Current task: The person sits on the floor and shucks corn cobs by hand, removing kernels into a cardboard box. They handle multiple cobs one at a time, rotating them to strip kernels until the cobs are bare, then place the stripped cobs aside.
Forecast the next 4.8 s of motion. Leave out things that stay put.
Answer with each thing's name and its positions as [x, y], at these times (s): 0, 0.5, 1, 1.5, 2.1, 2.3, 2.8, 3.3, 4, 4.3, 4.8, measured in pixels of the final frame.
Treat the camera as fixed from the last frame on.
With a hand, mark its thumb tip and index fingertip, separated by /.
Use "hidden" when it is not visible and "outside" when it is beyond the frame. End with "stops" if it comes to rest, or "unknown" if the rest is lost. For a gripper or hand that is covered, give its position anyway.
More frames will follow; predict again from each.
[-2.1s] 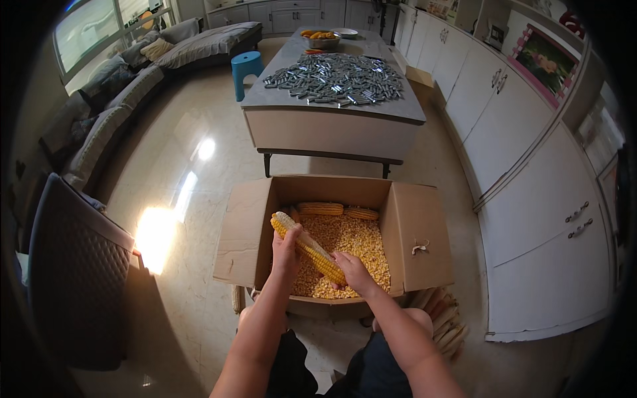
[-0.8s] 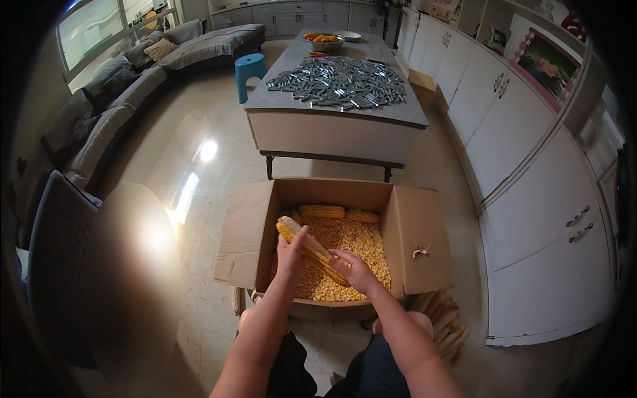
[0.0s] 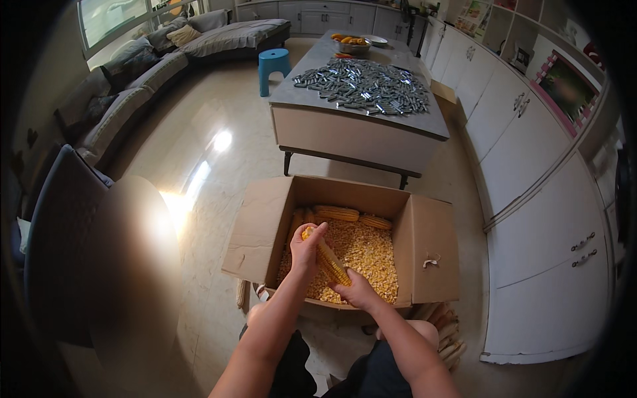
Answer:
partly shelled yellow corn cob: [326, 258] [329, 260] [331, 259] [334, 261] [334, 260] [332, 258] [337, 267] [338, 268] [344, 268] [333, 261] [335, 260]
left hand: [323, 226]/[318, 225] [309, 223]/[314, 230] [328, 230]/[320, 223] [333, 236]/[322, 225] [335, 241]/[323, 226] [339, 238]/[322, 227] [337, 233]/[333, 233] [340, 237]/[333, 233] [345, 238]/[339, 235] [325, 229]/[321, 229] [326, 227]/[322, 226]
right hand: [331, 284]/[335, 276] [333, 285]/[336, 276] [333, 280]/[335, 275] [333, 278]/[334, 274] [333, 276]/[335, 274] [330, 278]/[334, 276] [343, 261]/[338, 263] [349, 260]/[341, 266] [356, 254]/[343, 269] [343, 260]/[339, 266] [357, 252]/[341, 264]

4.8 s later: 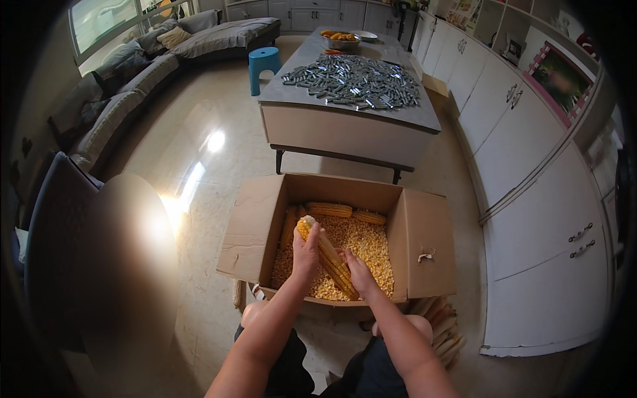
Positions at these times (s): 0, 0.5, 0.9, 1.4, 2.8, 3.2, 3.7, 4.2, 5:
partly shelled yellow corn cob: [327, 257] [326, 255] [325, 254] [317, 250] [311, 246] [317, 249] [327, 248] [320, 256] [318, 257]
left hand: [316, 224]/[313, 223] [313, 223]/[308, 220] [315, 224]/[311, 220] [298, 218]/[298, 219] [277, 216]/[287, 218] [292, 216]/[298, 215] [327, 228]/[312, 218] [306, 220]/[305, 219] [305, 217]/[307, 222]
right hand: [349, 249]/[334, 261] [346, 251]/[344, 272] [342, 253]/[334, 265] [343, 257]/[337, 257] [350, 252]/[331, 254] [344, 255]/[335, 250] [330, 272]/[334, 267] [327, 276]/[326, 274] [324, 281]/[326, 277]

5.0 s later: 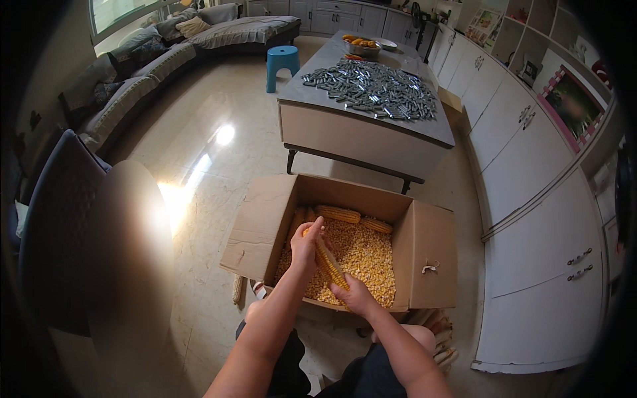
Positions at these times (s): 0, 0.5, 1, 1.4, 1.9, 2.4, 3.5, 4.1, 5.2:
left hand: [318, 220]/[319, 225] [329, 228]/[320, 222] [334, 231]/[325, 226] [331, 228]/[323, 226] [338, 237]/[326, 225] [342, 244]/[330, 226] [337, 240]/[331, 236] [348, 250]/[334, 235] [340, 237]/[336, 234]
right hand: [331, 285]/[333, 281] [333, 280]/[334, 278] [335, 277]/[333, 275] [334, 277]/[334, 276] [337, 274]/[333, 276] [339, 271]/[335, 274] [332, 274]/[337, 275] [332, 271]/[335, 265] [350, 258]/[343, 272]

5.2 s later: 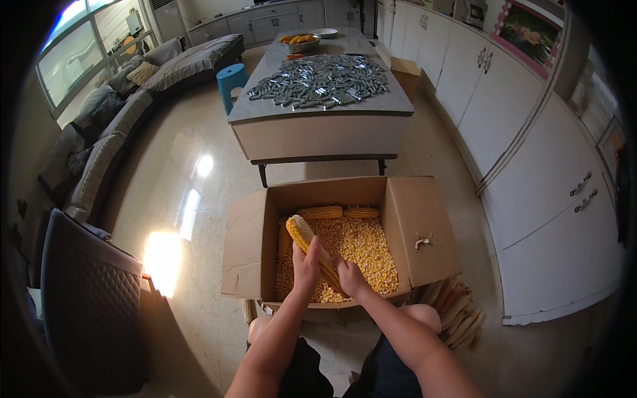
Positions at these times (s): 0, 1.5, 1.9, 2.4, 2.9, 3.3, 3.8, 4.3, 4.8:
partly shelled yellow corn cob: [317, 255] [299, 253] [296, 254] [308, 250] [310, 251] [310, 258] [310, 261] [313, 258] [315, 259]
left hand: [314, 238]/[311, 237] [281, 235]/[284, 234] [277, 236]/[282, 236] [299, 235]/[302, 236] [295, 231]/[296, 227] [302, 233]/[298, 235] [299, 233]/[295, 233] [306, 237]/[297, 228] [314, 240]/[302, 233]
right hand: [333, 255]/[333, 271] [331, 258]/[323, 271] [332, 257]/[323, 271] [331, 256]/[328, 253] [322, 268]/[324, 273] [321, 275]/[324, 278] [320, 278]/[328, 282] [323, 272]/[325, 277] [324, 269]/[324, 275]

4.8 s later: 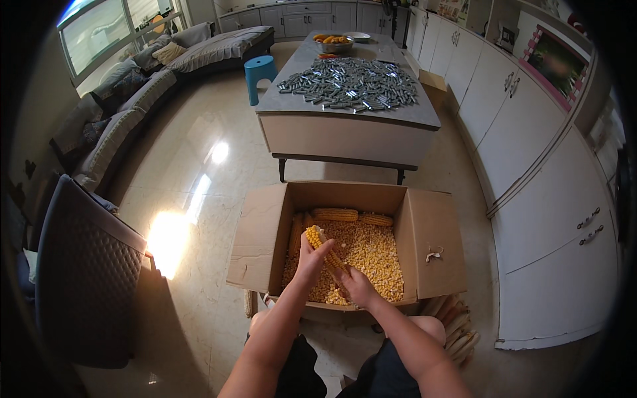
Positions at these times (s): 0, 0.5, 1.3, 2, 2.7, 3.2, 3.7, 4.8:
partly shelled yellow corn cob: [330, 260] [332, 258] [336, 266] [330, 261] [327, 260] [323, 258] [322, 257] [317, 257]
left hand: [331, 241]/[320, 232] [340, 243]/[326, 232] [336, 237]/[331, 238] [322, 233]/[320, 234] [318, 232]/[315, 232] [307, 228]/[307, 231] [301, 227]/[303, 232] [287, 226]/[292, 230]
right hand: [339, 270]/[336, 277] [341, 268]/[339, 275] [345, 264]/[341, 268] [341, 262]/[338, 269] [343, 261]/[342, 279] [343, 263]/[342, 279] [347, 263]/[337, 276] [353, 262]/[340, 280]

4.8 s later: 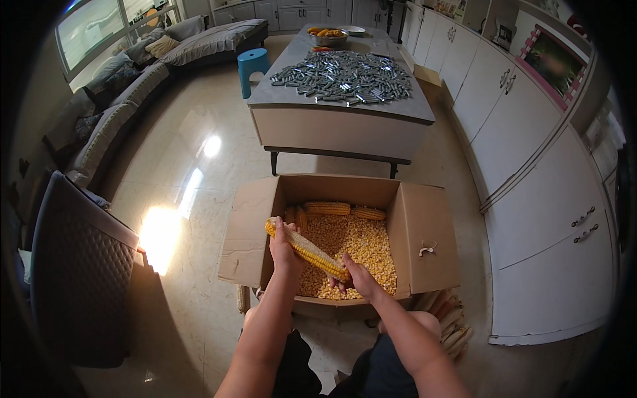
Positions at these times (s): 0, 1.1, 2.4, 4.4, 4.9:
partly shelled yellow corn cob: [309, 252] [319, 247] [317, 253] [338, 246] [336, 237]
left hand: [278, 220]/[283, 224] [308, 220]/[308, 216] [303, 220]/[303, 220] [323, 221]/[336, 225] [314, 212]/[333, 219]
right hand: [345, 256]/[332, 275] [326, 271]/[330, 265] [325, 276]/[328, 277] [344, 262]/[346, 255] [340, 256]/[339, 260]

